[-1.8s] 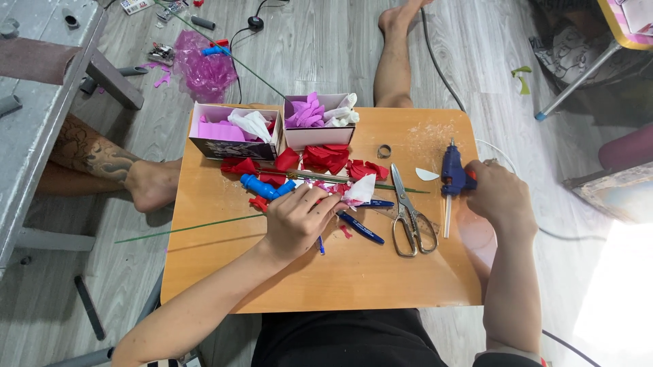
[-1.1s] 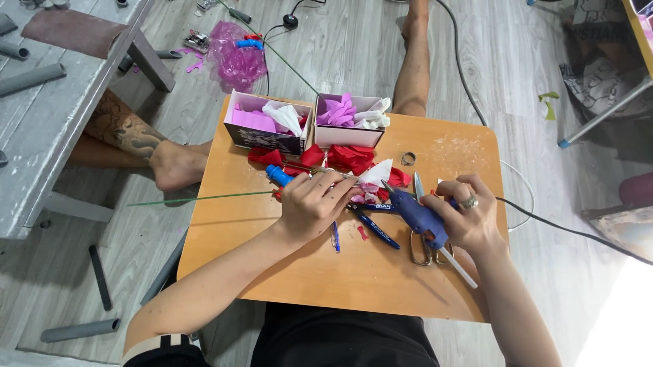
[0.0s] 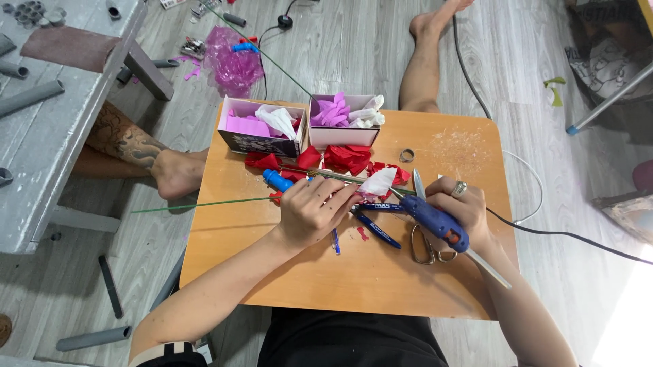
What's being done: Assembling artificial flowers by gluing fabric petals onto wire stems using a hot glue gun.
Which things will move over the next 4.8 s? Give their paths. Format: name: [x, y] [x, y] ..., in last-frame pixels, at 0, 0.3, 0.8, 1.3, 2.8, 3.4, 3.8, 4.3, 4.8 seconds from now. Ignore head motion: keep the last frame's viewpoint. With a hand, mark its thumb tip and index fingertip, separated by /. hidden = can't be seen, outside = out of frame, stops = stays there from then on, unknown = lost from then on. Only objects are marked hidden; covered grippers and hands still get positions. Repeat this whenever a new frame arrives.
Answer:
blue hot glue gun: [435, 220] [425, 230] [426, 230] [429, 227] [438, 199] [428, 206] stops
right hand: [413, 211]/[429, 211] [419, 245]/[425, 224] [425, 226]/[433, 224] [429, 227]/[435, 227] [418, 205]/[419, 205] [418, 208]/[426, 213] [418, 209]/[430, 214] [415, 210]/[432, 214] [416, 212]/[436, 215]

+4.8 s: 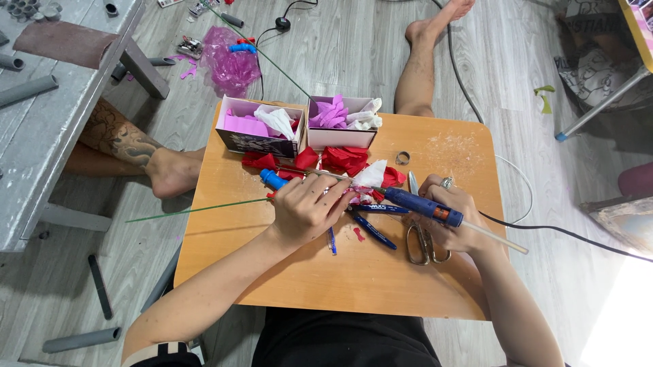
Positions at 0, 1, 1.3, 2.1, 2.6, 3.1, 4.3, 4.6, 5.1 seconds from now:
right hand: [413, 213]/[432, 216] [416, 209]/[426, 212] [418, 206]/[423, 208] [415, 209]/[416, 207] [417, 210]/[418, 211] [415, 211]/[413, 208] [420, 213]/[422, 211] [418, 212]/[416, 210] [422, 211]/[422, 210]

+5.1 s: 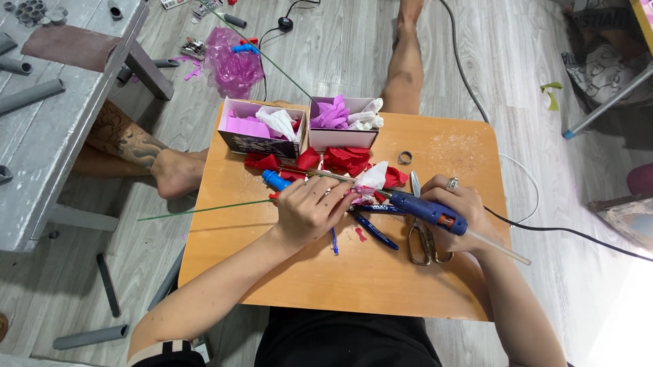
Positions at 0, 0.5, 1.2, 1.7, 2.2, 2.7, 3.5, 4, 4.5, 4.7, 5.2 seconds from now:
right hand: [423, 212]/[423, 211] [426, 208]/[431, 208] [436, 211]/[436, 210] [432, 217]/[435, 214] [430, 218]/[437, 215] [433, 216]/[439, 214] [428, 218]/[421, 209] [425, 214]/[423, 211] [429, 215]/[422, 209] stops

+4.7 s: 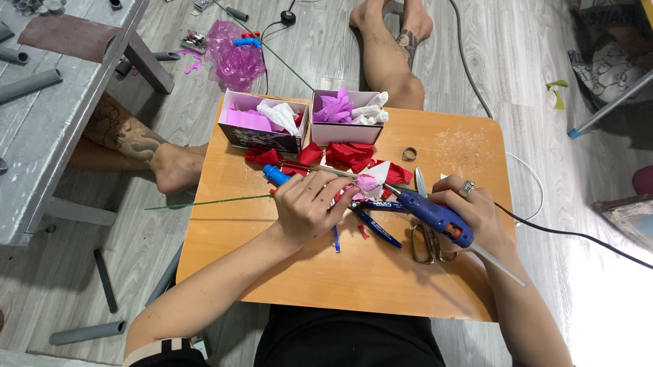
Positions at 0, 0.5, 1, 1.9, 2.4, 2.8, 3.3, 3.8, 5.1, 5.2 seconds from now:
blue hot glue gun: [437, 216] [434, 217] [433, 218] [427, 221] [434, 221] [423, 220] stops
right hand: [437, 214]/[427, 207] [436, 215]/[425, 207] [431, 210]/[420, 208] [425, 222]/[417, 207] [434, 219]/[419, 209] [422, 228]/[416, 207] [423, 222]/[420, 206] [421, 245]/[416, 202] [417, 212]/[415, 203] [416, 216]/[417, 201]

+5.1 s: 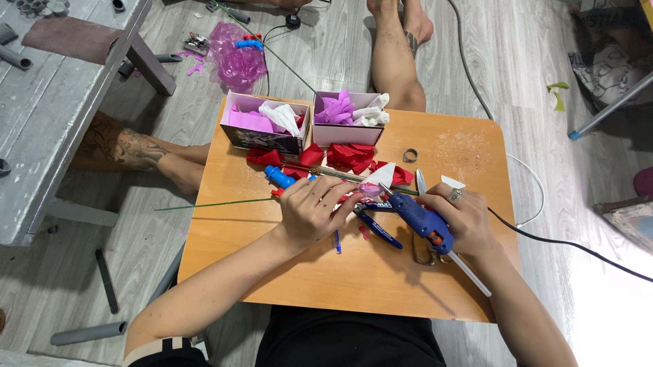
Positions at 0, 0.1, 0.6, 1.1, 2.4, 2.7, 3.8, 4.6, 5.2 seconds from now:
blue hot glue gun: [422, 220] [424, 219] [429, 221] [436, 210] [433, 215] [423, 215] [421, 217] [418, 224] [412, 222]
right hand: [418, 212]/[416, 203] [417, 216]/[418, 201] [428, 218]/[428, 199] [434, 206]/[435, 193] [432, 217]/[431, 194] [424, 227]/[421, 197] [419, 226]/[420, 202] [414, 222]/[413, 208] [414, 209]/[410, 208]

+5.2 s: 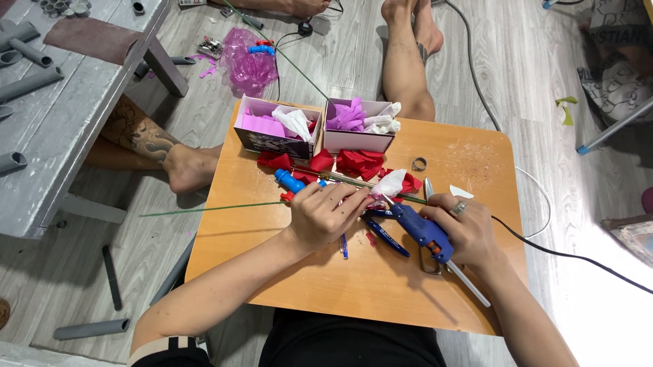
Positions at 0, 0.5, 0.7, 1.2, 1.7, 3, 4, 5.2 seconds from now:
blue hot glue gun: [422, 230] [426, 226] [427, 228] [433, 229] [429, 229] [435, 226] [434, 224] [442, 223]
right hand: [424, 217]/[420, 216] [422, 240]/[424, 211] [432, 243]/[421, 211] [434, 225]/[428, 213] [430, 225]/[427, 214] [431, 237]/[432, 214] [437, 228]/[438, 221] [440, 224]/[438, 212]

